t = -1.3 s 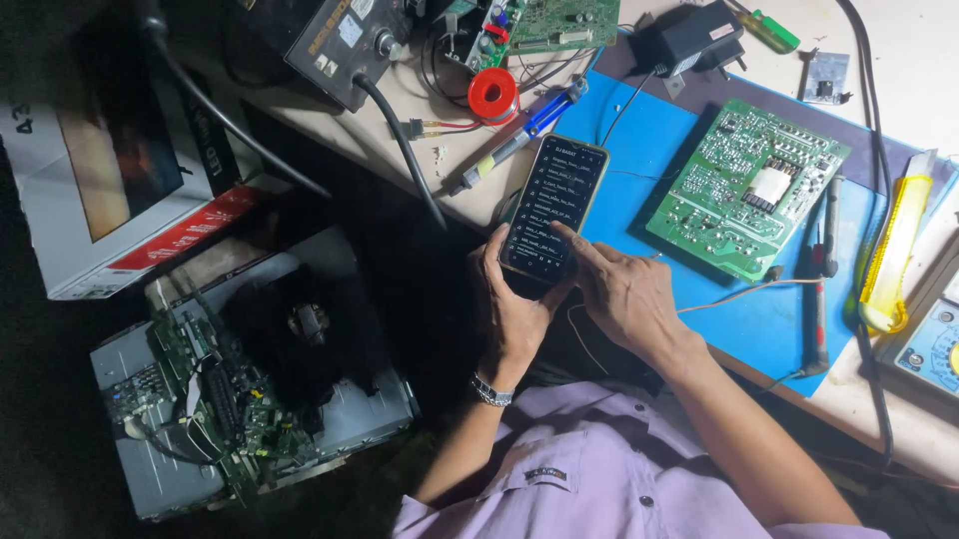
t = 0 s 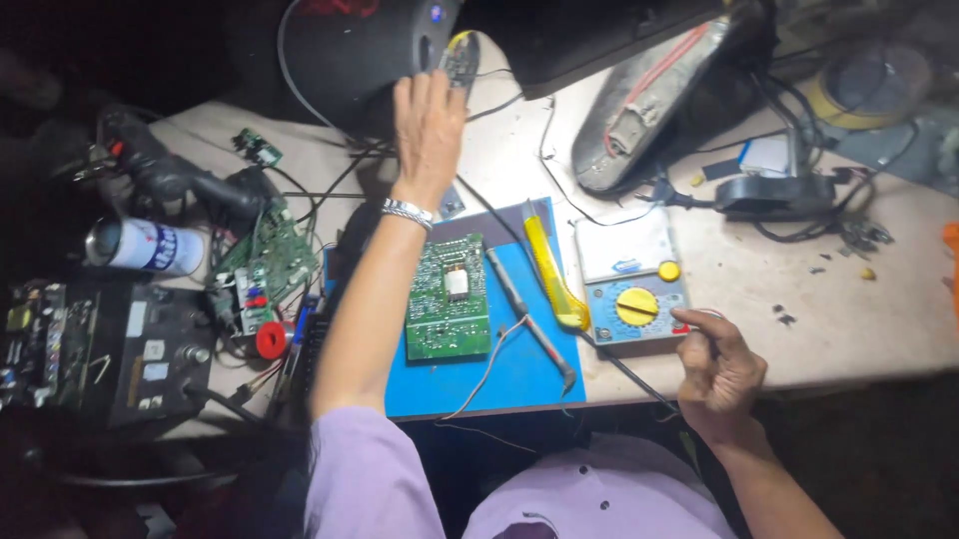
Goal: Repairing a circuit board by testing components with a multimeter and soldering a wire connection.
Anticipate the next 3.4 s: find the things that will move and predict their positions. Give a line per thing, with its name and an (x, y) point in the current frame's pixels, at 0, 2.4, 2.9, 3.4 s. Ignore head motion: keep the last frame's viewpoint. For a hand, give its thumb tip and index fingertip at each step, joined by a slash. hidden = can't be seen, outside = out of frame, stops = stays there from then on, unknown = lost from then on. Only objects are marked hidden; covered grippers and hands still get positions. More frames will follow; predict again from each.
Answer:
right hand: (700, 337)/(678, 314) (697, 343)/(676, 323) (688, 341)/(674, 321) (517, 317)/(514, 304)

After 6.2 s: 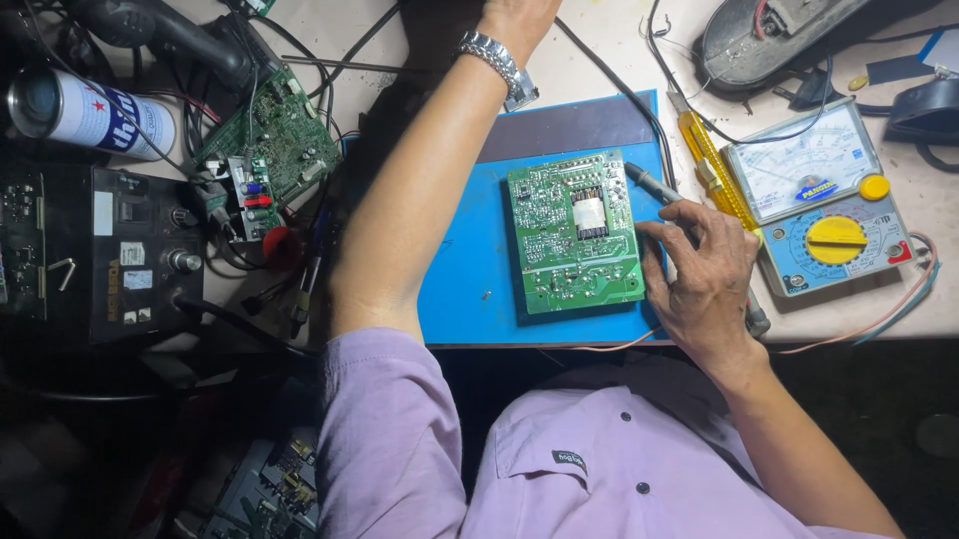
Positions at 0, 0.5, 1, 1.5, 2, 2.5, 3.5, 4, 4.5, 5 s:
green circuit board with white transformer: (575, 232) (575, 234) (575, 234) (575, 234) (575, 234) (575, 234) (578, 221) (548, 193) (527, 197) (527, 197)
gray and black multimeter probe with lead: (653, 186) (663, 200) (663, 200) (663, 200) (663, 200) (663, 200) (820, 230) (676, 264) (594, 275) (597, 242)
red-tipped multimeter probe: (752, 310) (733, 243) stops
right hand: (651, 239)/(642, 229) (656, 239)/(645, 223) (631, 272)/(637, 240) (611, 290)/(620, 250) (651, 245)/(646, 221) (658, 290)/(658, 268) (826, 285)/(845, 271) (716, 308)/(725, 286) (632, 279)/(623, 260) (668, 265)/(664, 244)

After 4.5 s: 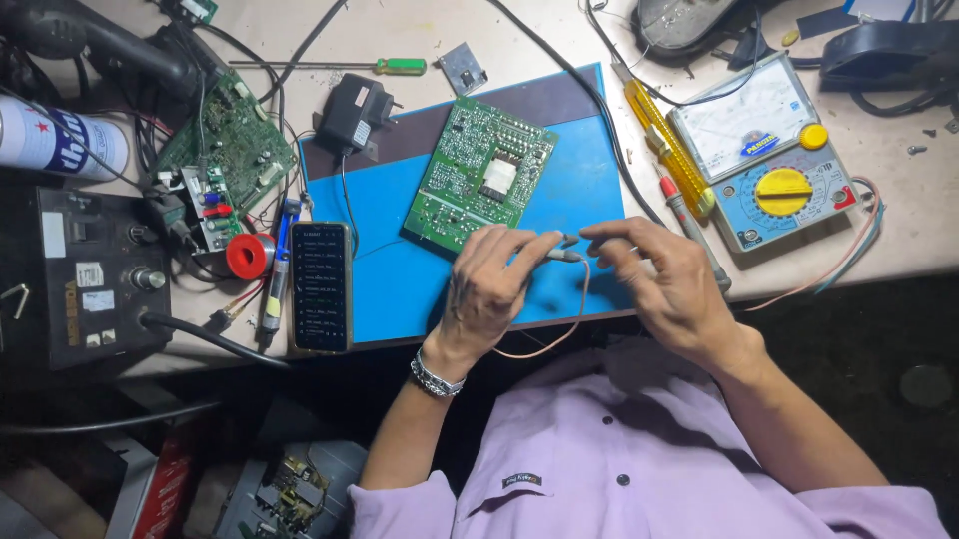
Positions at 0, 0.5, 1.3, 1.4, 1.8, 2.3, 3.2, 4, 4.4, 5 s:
gray and black multimeter probe with lead: (554, 253) (552, 219) (569, 173) (572, 173) (572, 159) (600, 178) (583, 204) (609, 210) (605, 205) (599, 204)
orange-handled soldering iron: hidden hidden hidden hidden hidden hidden outside outside outside (727, 215)
left hand: (544, 255)/(560, 231) (551, 223)/(583, 202) (582, 215)/(618, 185) (590, 220)/(622, 195) (613, 222)/(633, 197) (637, 250)/(648, 234) (629, 228)/(640, 222) (648, 242)/(654, 225) (659, 236)/(657, 217) (659, 231)/(656, 228)
right hand: (588, 251)/(578, 233) (625, 235)/(618, 214) (619, 242)/(626, 221) (617, 244)/(625, 224) (634, 237)/(638, 224) (634, 256)/(646, 242) (649, 242)/(654, 226) outside outside (656, 253)/(667, 230)

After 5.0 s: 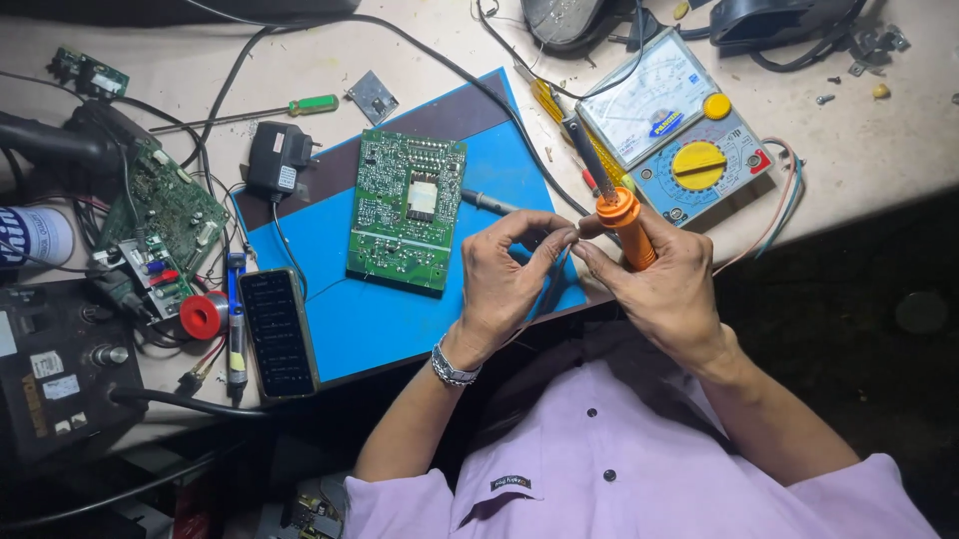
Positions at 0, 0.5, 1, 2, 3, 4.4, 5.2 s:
orange-handled soldering iron: (617, 208) (623, 201) (900, 356) (660, 294) (671, 286) (677, 279) (675, 280)
left hand: (574, 228)/(572, 225) (564, 234)/(568, 222) (567, 246)/(560, 230) stops
right hand: (579, 248)/(586, 224) (613, 238)/(613, 226) (869, 371)/(890, 353) (659, 326)/(664, 286) (661, 324)/(667, 280) stops

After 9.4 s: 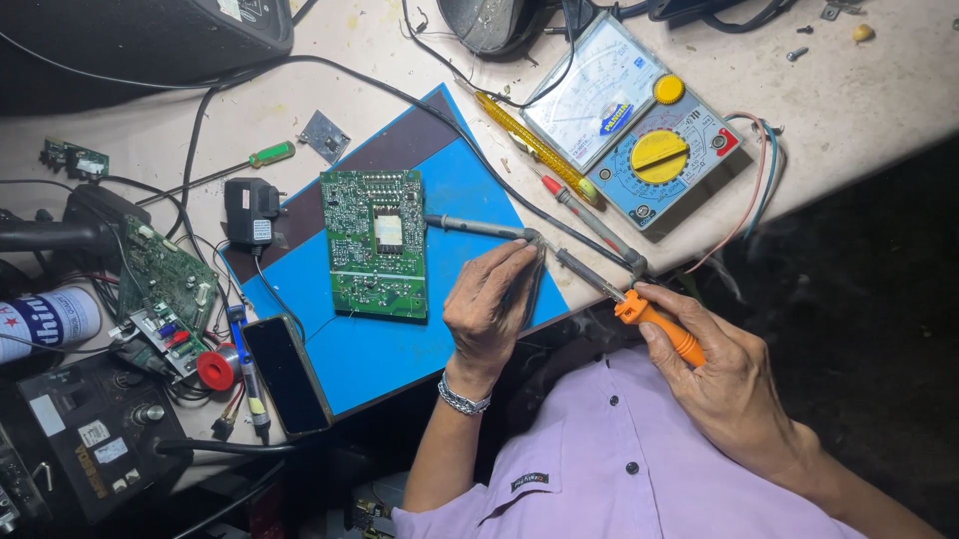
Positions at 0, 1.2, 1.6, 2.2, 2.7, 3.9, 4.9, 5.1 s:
orange-handled soldering iron: (632, 308) (630, 308) (631, 308) (632, 306) (641, 307) (638, 320) (672, 305) (680, 301)
left hand: (539, 260)/(534, 250) (540, 259)/(536, 249) (538, 256)/(531, 244) (531, 255)/(523, 237) (508, 230)/(515, 221) (515, 234)/(518, 223) (523, 231)/(529, 216) (519, 227)/(524, 213)
right hand: (644, 335)/(644, 287) (643, 334)/(642, 287) (644, 333)/(644, 285) (644, 333)/(643, 285) (651, 335)/(653, 288) (652, 345)/(654, 298) (682, 331)/(689, 283) (688, 329)/(698, 279)

